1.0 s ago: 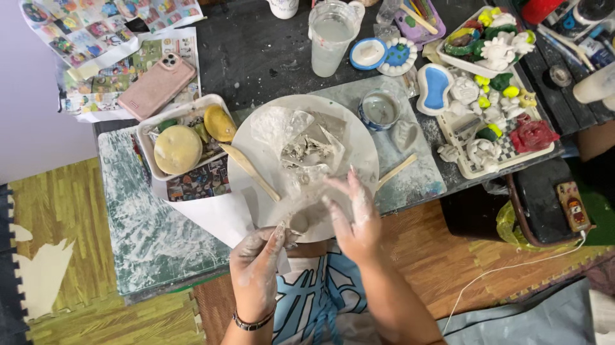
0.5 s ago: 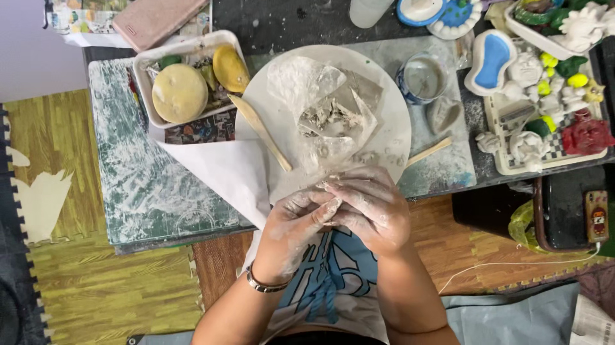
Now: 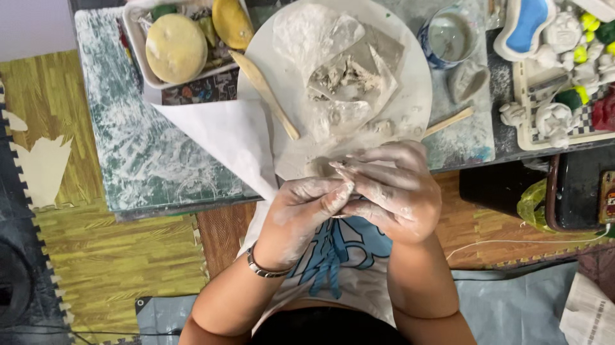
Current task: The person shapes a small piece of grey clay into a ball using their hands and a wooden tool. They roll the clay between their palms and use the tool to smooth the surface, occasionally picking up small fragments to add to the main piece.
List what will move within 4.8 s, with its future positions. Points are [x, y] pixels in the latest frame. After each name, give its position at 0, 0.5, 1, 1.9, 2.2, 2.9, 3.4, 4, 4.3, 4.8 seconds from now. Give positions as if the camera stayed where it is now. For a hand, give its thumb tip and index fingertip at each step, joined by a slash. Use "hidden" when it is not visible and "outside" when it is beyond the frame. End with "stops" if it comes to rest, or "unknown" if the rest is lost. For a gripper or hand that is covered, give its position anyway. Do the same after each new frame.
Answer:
small piece of grey clay: [346, 188] [342, 192] [332, 197] [337, 209] [324, 194] [328, 191] [332, 188] [339, 191] [347, 193] [356, 189]
left hand: [340, 197]/[353, 189] [338, 204]/[353, 202] [324, 196]/[352, 198] [333, 209]/[351, 203] [308, 191]/[338, 190] [333, 192]/[337, 188] [332, 190]/[328, 184] [333, 183]/[332, 178] [339, 184]/[340, 178] [352, 187]/[353, 185]
right hand: [339, 214]/[347, 176] [337, 212]/[348, 188] [337, 216]/[349, 188] [334, 219]/[339, 196] [340, 218]/[344, 190] [333, 213]/[342, 186] [331, 213]/[336, 183] [336, 201]/[346, 183] [340, 214]/[344, 179] [364, 196]/[354, 188]

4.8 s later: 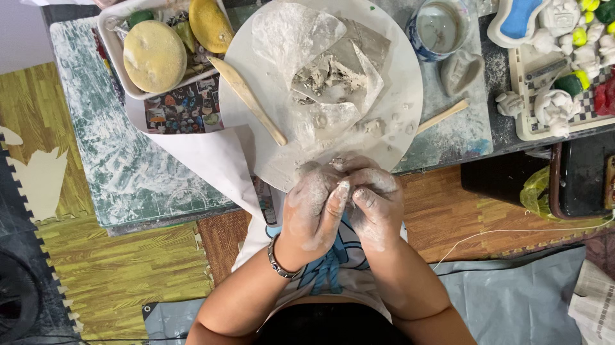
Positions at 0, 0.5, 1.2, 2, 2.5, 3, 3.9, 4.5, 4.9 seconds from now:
small piece of grey clay: [347, 188] [351, 192] hidden hidden [333, 193] [338, 208] [350, 200] hidden hidden
left hand: [342, 187]/[343, 184] [335, 187]/[339, 191] [353, 233]/[353, 202] [351, 239]/[364, 209] [322, 208]/[330, 199] [336, 218]/[332, 208] [347, 240]/[347, 201] [348, 244]/[348, 189] [341, 233]/[345, 186]
right hand: [356, 194]/[346, 186] [376, 192]/[363, 183] [370, 230]/[358, 216] [367, 252]/[358, 233] [359, 236]/[360, 203] [356, 218]/[348, 199] [360, 202]/[354, 200] [362, 194]/[357, 197] [360, 187]/[353, 189]

